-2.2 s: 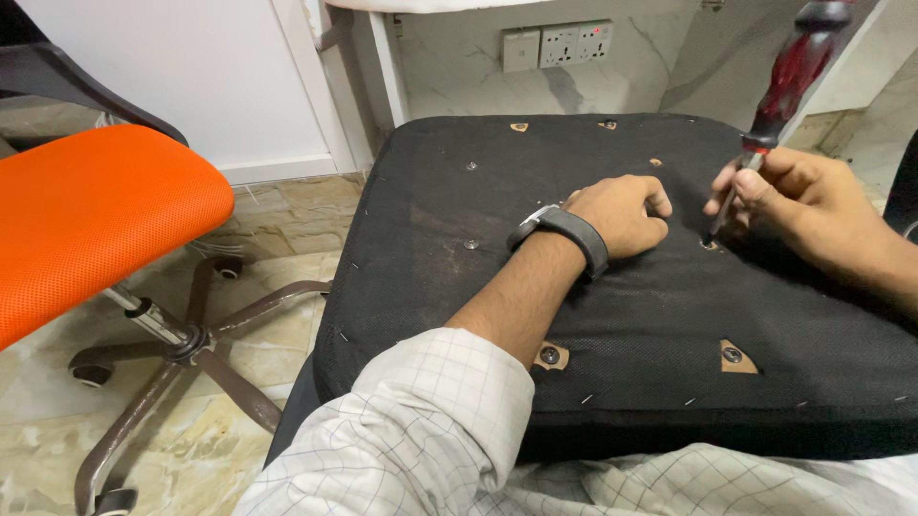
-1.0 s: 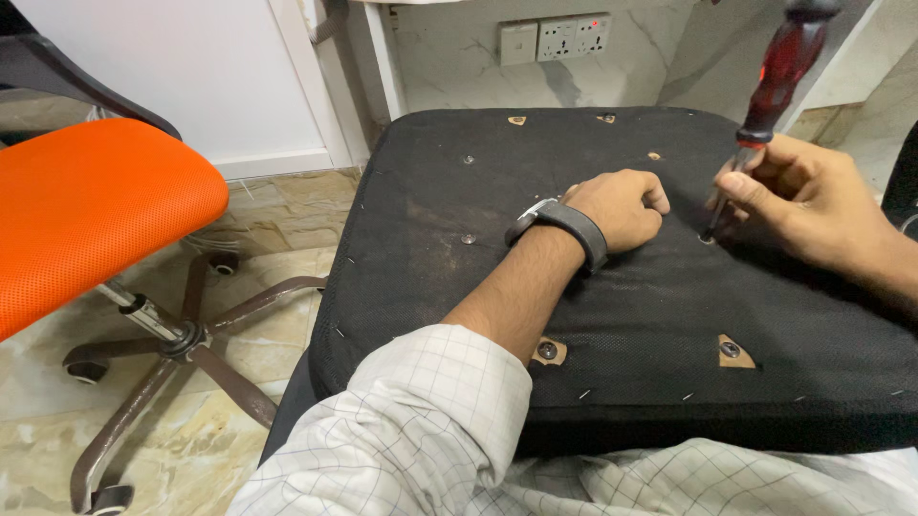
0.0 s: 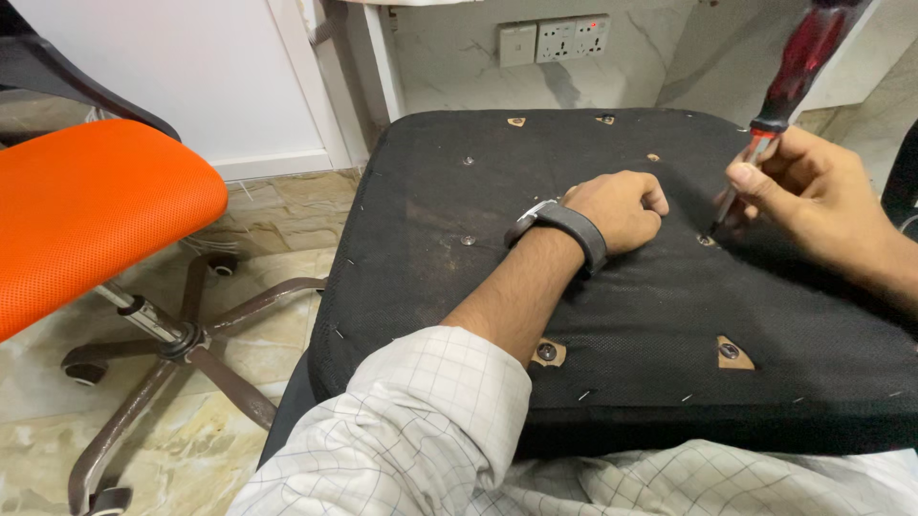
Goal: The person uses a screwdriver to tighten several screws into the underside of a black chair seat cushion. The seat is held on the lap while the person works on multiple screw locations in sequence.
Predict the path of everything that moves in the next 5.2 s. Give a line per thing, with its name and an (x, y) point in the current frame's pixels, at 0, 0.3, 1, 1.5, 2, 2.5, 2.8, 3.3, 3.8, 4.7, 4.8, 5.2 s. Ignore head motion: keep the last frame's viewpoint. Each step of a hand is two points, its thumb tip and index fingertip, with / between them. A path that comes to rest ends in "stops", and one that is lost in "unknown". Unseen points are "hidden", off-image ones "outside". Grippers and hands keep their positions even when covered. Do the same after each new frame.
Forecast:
red-handled screwdriver: (775, 115) (766, 121) (758, 122) (768, 121) (779, 123) (805, 130) (807, 132) (816, 136) (802, 132) (808, 142) (810, 140) (813, 132)
small silver screw: hidden hidden hidden hidden hidden hidden hidden hidden hidden (650, 223) (656, 219) (681, 202)
left hand: (646, 223)/(657, 214) (647, 224)/(655, 217) (663, 225)/(667, 222) (664, 224)/(667, 223) (664, 226)/(668, 222) (663, 223)/(665, 222) (666, 224)/(667, 223) (663, 222)/(665, 222) (641, 225)/(631, 206) (645, 224)/(655, 225) (645, 231)/(648, 228) (683, 215)/(689, 194)
right hand: (737, 176)/(735, 171) (729, 185)/(732, 184) (719, 192)/(724, 189) (719, 195)/(728, 180) (725, 201)/(726, 195) (749, 185)/(726, 194) (751, 189)/(715, 194) (726, 205)/(724, 218) (742, 191)/(723, 200) (736, 198)/(731, 210) (736, 193)/(731, 208) (749, 180)/(738, 192)

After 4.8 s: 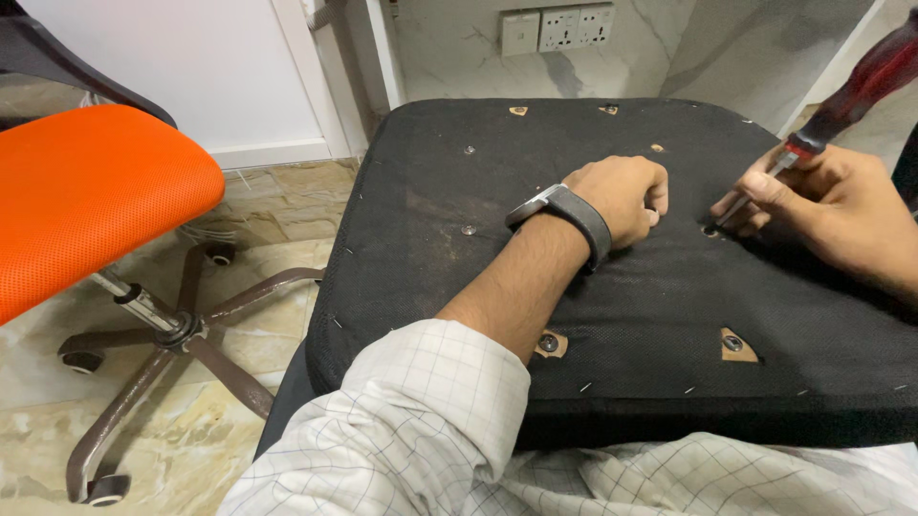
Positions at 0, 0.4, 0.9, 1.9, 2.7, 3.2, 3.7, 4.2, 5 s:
red-handled screwdriver: (822, 128) (826, 119) (850, 109) (830, 123) (835, 119) (835, 118) (834, 125) (824, 125) (823, 116)
small silver screw: (662, 209) (688, 192) (703, 205) (701, 209) (718, 206) (718, 210) (712, 198) stops
left hand: (650, 221)/(653, 219) (689, 205)/(696, 184) (709, 211)/(731, 176) (723, 233)/(708, 219) (720, 220)/(723, 206) (724, 229)/(716, 216) (721, 218)/(703, 210) stops
right hand: (745, 182)/(738, 198) (758, 169)/(746, 181) (793, 139)/(773, 169) (767, 164)/(746, 189) (767, 162)/(746, 185) (771, 161)/(753, 182) (776, 158)/(750, 191) stops

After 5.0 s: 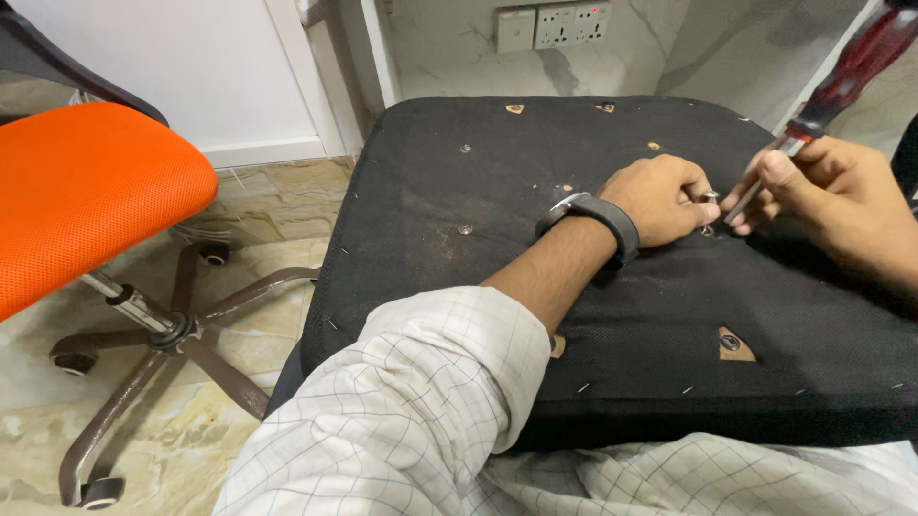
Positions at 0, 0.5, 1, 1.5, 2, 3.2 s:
red-handled screwdriver: (818, 115) (826, 119) (822, 117) (847, 112) (855, 118) (856, 108)
left hand: (713, 214)/(702, 205) (714, 215)/(702, 208) (714, 209)/(703, 204) (720, 223)/(708, 216) (722, 225)/(713, 215) (737, 223)/(710, 220)
right hand: (765, 160)/(742, 189) (766, 161)/(751, 179) (774, 154)/(750, 181) (801, 134)/(773, 171) (813, 130)/(776, 161) (814, 130)/(780, 160)

